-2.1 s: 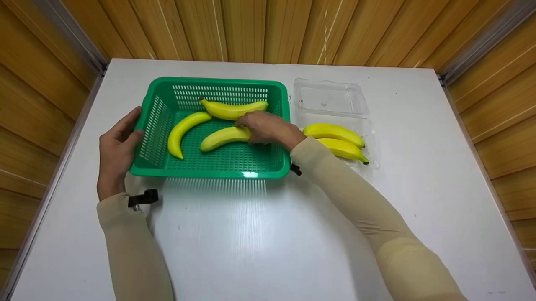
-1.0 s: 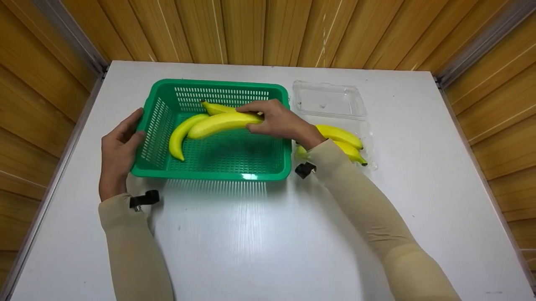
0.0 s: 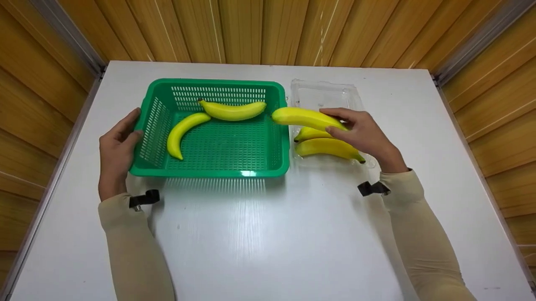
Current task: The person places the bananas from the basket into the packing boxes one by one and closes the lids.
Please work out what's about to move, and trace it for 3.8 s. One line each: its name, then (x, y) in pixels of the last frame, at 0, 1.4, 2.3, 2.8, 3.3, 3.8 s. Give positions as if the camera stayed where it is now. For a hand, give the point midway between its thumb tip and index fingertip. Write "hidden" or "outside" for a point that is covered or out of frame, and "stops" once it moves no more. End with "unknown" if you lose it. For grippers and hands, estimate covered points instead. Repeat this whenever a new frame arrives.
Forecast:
yellow banana with green tip: (312, 118) (330, 153) (328, 156) stops
right hand: (327, 123) (351, 154) (350, 158) (341, 159) (337, 161) (336, 161)

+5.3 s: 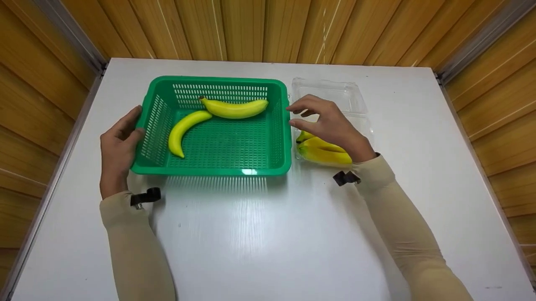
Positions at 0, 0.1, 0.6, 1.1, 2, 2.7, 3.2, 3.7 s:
yellow banana with dark stem: (234, 110) (234, 110) (234, 110) (234, 110) (234, 110) (238, 116) (232, 123) (230, 113)
right hand: (294, 119) (289, 119) (265, 113) (251, 108) (250, 114) (253, 121) (250, 123) (249, 116)

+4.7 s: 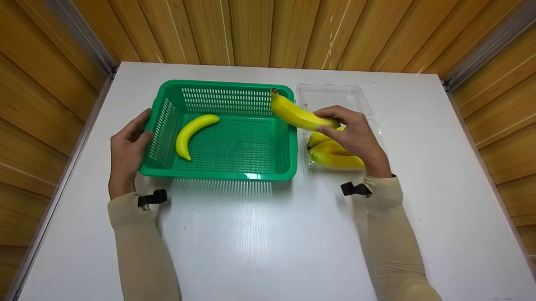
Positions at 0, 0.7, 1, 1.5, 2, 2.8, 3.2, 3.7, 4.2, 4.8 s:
yellow banana with dark stem: (301, 118) (345, 119) (354, 120) (355, 121) (353, 122) (351, 122) (352, 122) (351, 126) stops
right hand: (321, 124) (355, 126) (363, 128) (365, 127) (364, 130) (363, 130) (364, 128) (359, 118) (321, 108) (266, 89)

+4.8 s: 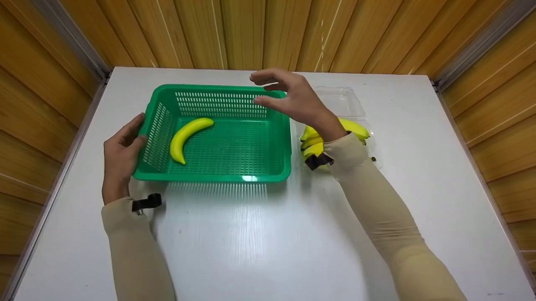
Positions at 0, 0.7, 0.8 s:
right hand: (258, 92) (212, 98) (207, 102)

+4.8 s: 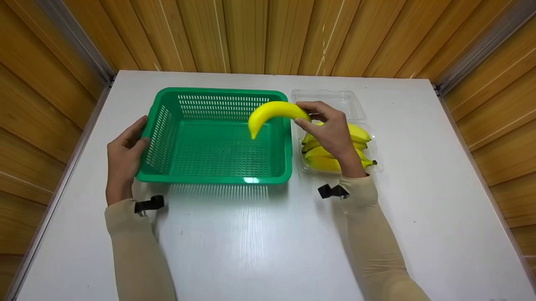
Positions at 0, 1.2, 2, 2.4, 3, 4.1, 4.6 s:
slim curved yellow banana: (271, 110) (333, 126) (333, 130) (332, 134) (330, 138) stops
right hand: (301, 114) (363, 133) (363, 137) (361, 140) (359, 144) (358, 148) (359, 149)

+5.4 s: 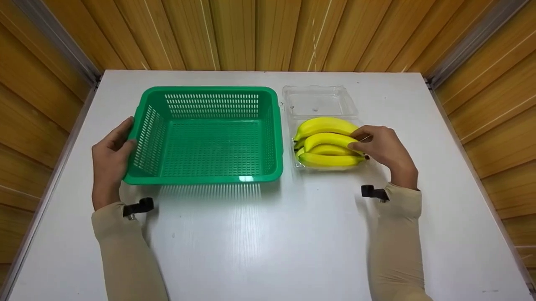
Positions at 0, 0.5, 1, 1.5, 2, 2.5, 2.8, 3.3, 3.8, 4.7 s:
left hand: (136, 130) (136, 130) (133, 129) (129, 130) (158, 116) (216, 109) (241, 106) (299, 107) (319, 114) (307, 123)
right hand: (354, 144) (355, 142) (358, 136) (362, 133) (362, 125) (364, 116) (366, 114) (371, 113) (370, 115) (367, 118)

